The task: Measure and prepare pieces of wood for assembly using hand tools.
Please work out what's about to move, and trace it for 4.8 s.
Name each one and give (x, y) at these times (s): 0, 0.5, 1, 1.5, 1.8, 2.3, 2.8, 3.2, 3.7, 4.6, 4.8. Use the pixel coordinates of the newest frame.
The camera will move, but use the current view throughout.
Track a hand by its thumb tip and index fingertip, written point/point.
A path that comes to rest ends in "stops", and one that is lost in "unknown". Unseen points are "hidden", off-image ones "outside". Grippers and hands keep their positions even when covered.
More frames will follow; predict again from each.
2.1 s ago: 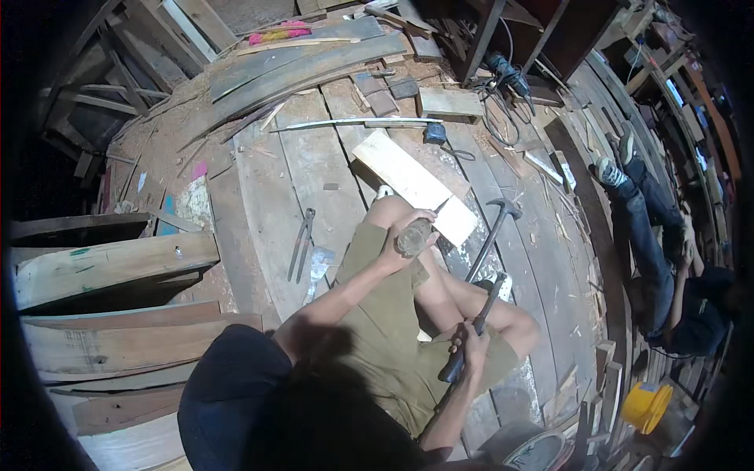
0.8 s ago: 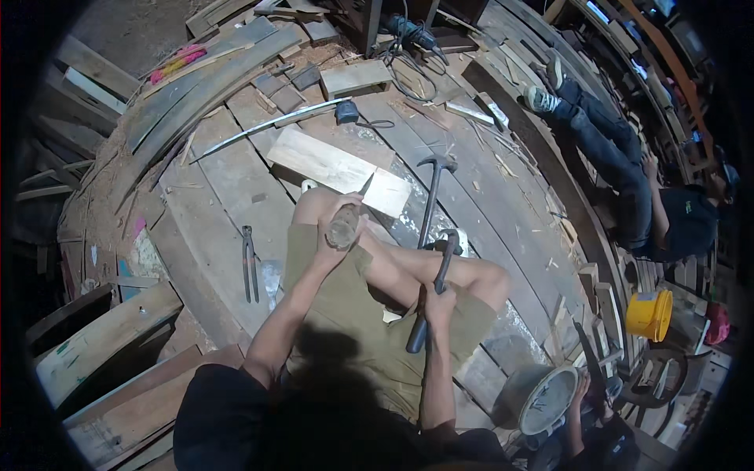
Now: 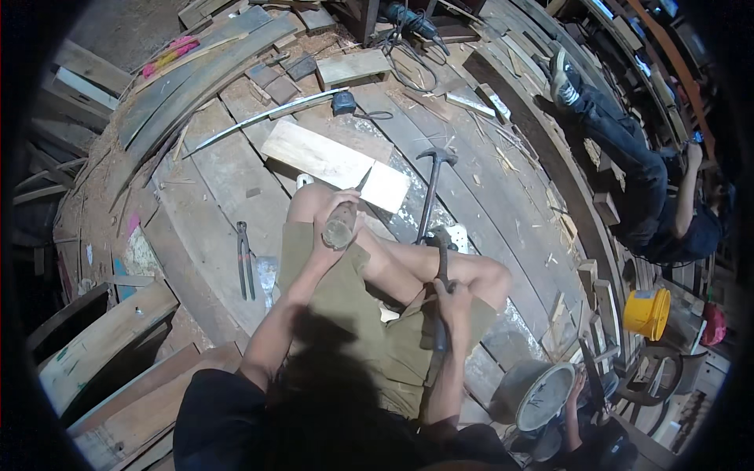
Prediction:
wooden-handled chisel: (346, 214) (350, 228) (345, 206) (348, 202) (355, 195) (339, 207) (329, 207) (328, 205) (274, 200) (319, 134) (329, 129)
claw hammer with dark blue grip: (444, 297) (400, 262) stops
flat brown wood piece with hole: (428, 104) (428, 104) (428, 104) (428, 107) (423, 111) (405, 123) (386, 175) (377, 185) stops
left hand: (364, 220)/(357, 204) (340, 255)/(327, 230) (361, 220)/(350, 215) (364, 213)/(355, 206) (368, 220)/(361, 211) (360, 211)/(352, 198) (350, 204)/(342, 197) (345, 201)/(339, 195) (263, 192)/(277, 189) (339, 126)/(332, 127) (352, 122)/(341, 120)
right hand: (438, 282)/(447, 288) (422, 165)/(435, 157) (419, 121)/(445, 110) (428, 128)/(446, 115) (426, 132)/(442, 125) (401, 154)/(401, 149) (378, 194)/(385, 185) (372, 203)/(378, 195) (382, 185)/(380, 171) stops

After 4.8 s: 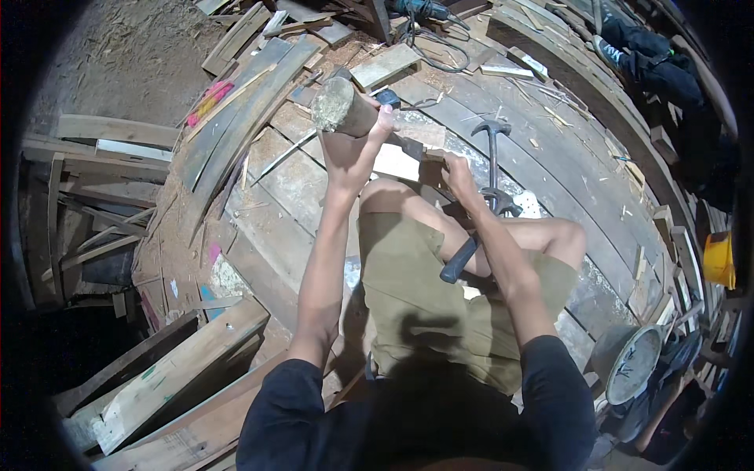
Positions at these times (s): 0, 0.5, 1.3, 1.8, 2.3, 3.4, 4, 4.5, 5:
wooden-handled chisel: (370, 124) (380, 114) (381, 81) (385, 149) (429, 184) (417, 187) (432, 213) (442, 228) (433, 225)
flat brown wood piece with hole: (432, 170) (432, 167) (429, 161) (475, 140) (479, 172) (466, 169) (491, 184) (500, 199) (488, 207)
left hand: (388, 112)/(378, 113) (399, 101)/(391, 100) (404, 65)/(401, 73) (409, 124)/(407, 119) (467, 179)/(458, 166) (458, 182)/(446, 173) (456, 208)/(444, 202) (474, 221)/(460, 211) (469, 229)/(443, 206)
right hand: (441, 168)/(433, 153) (442, 167)/(437, 155) (435, 162)/(429, 146) (463, 162)/(464, 148) (476, 190)/(478, 172) (466, 185)/(464, 176) (525, 172)/(512, 160) (544, 179)/(515, 176) (544, 174)/(507, 178)

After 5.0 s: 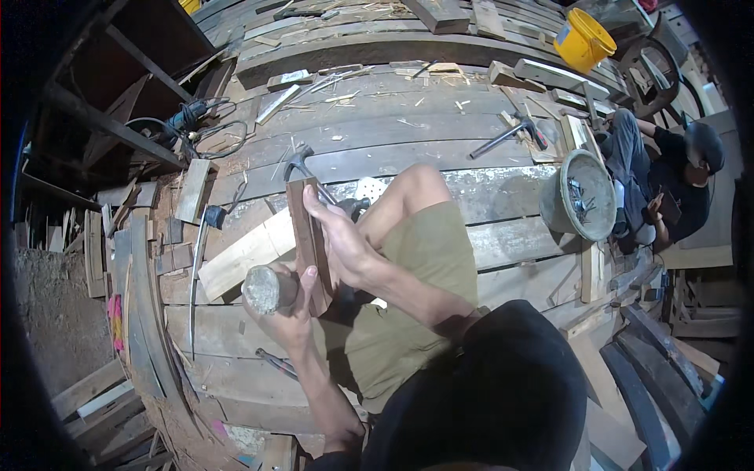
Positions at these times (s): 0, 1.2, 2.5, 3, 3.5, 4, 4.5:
wooden-handled chisel: (284, 297) (259, 319) (246, 289) (272, 297) (270, 293) (259, 288) (250, 285)
flat brown wood piece with hole: (310, 244) (247, 250) (263, 241) (263, 242) (262, 233) stops
left hand: (311, 274)/(280, 276) (263, 277)/(255, 277) (257, 260)/(248, 265) (276, 263)/(249, 271) (272, 255)/(257, 259) (273, 258)/(261, 262) (270, 262)/(250, 261)
right hand: (311, 184)/(295, 214) (271, 271)/(277, 250) (280, 249)/(277, 240) (281, 253)/(284, 238) (281, 247)/(283, 236) (283, 238)/(281, 228) (285, 236)/(273, 234)

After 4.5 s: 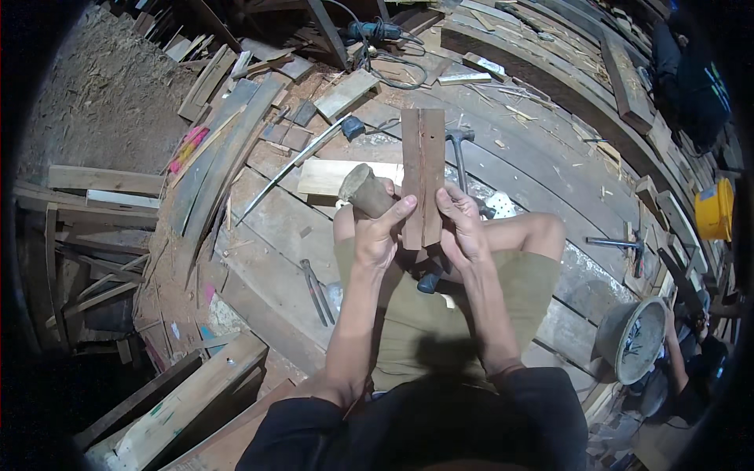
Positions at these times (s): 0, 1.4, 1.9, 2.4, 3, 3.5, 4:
wooden-handled chisel: (377, 207) (384, 203) (378, 210) (377, 216) (348, 231) (277, 176) (301, 190)
flat brown wood piece with hole: (423, 178) (424, 150) (402, 154) (399, 160) (431, 144) (496, 166) (482, 195)
narrow brown wood strip: hidden hidden hidden hidden (359, 184) (299, 137) (326, 176)
left hand: (411, 203)/(391, 188) (420, 192)/(406, 187) (411, 197)/(391, 185) (411, 205)/(394, 188) (368, 201)/(351, 188) (305, 166)/(295, 153) (320, 192)/(312, 169)
right hand: (440, 192)/(427, 183) (427, 196)/(427, 193) (424, 200)/(427, 191) (427, 202)/(424, 192) (456, 186)/(452, 180) (497, 196)/(493, 196) (486, 220)/(481, 222)

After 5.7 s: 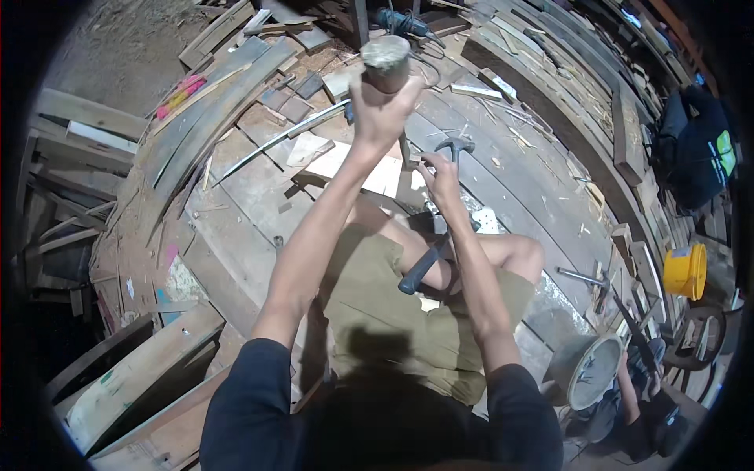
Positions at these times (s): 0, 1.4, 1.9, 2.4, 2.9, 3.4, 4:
wooden-handled chisel: (392, 94) (398, 92) (397, 92) (398, 89) (412, 93) (411, 87) (396, 104)
left hand: (424, 79)/(416, 97) (422, 73)/(417, 93) (422, 76)/(416, 96) (420, 75)/(415, 92) (443, 82)/(427, 85) (435, 72)/(429, 84) (417, 94)/(408, 95)
right hand: (419, 165)/(421, 155) (417, 164)/(418, 153) (415, 163)/(416, 152) (418, 164)/(420, 153) (417, 163)/(420, 151) (414, 267)/(416, 277) (420, 258)/(414, 265)

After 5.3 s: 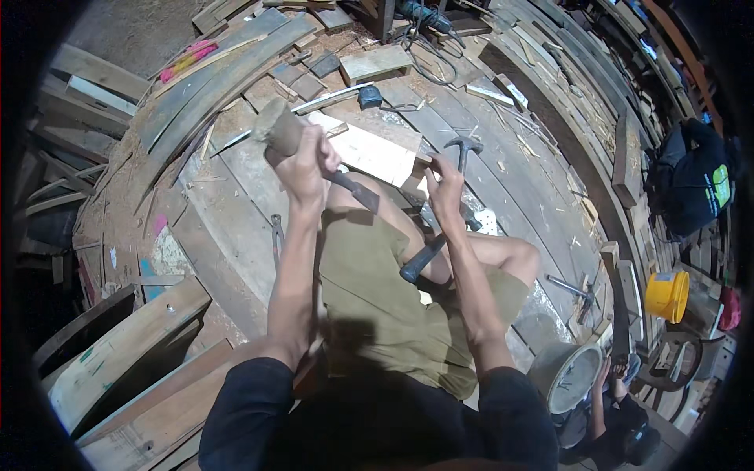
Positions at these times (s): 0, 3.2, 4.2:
wooden-handled chisel: (312, 160) (333, 133) (401, 108)
left hand: (316, 121)/(315, 131) (336, 107)/(339, 125) (416, 81)/(413, 91)

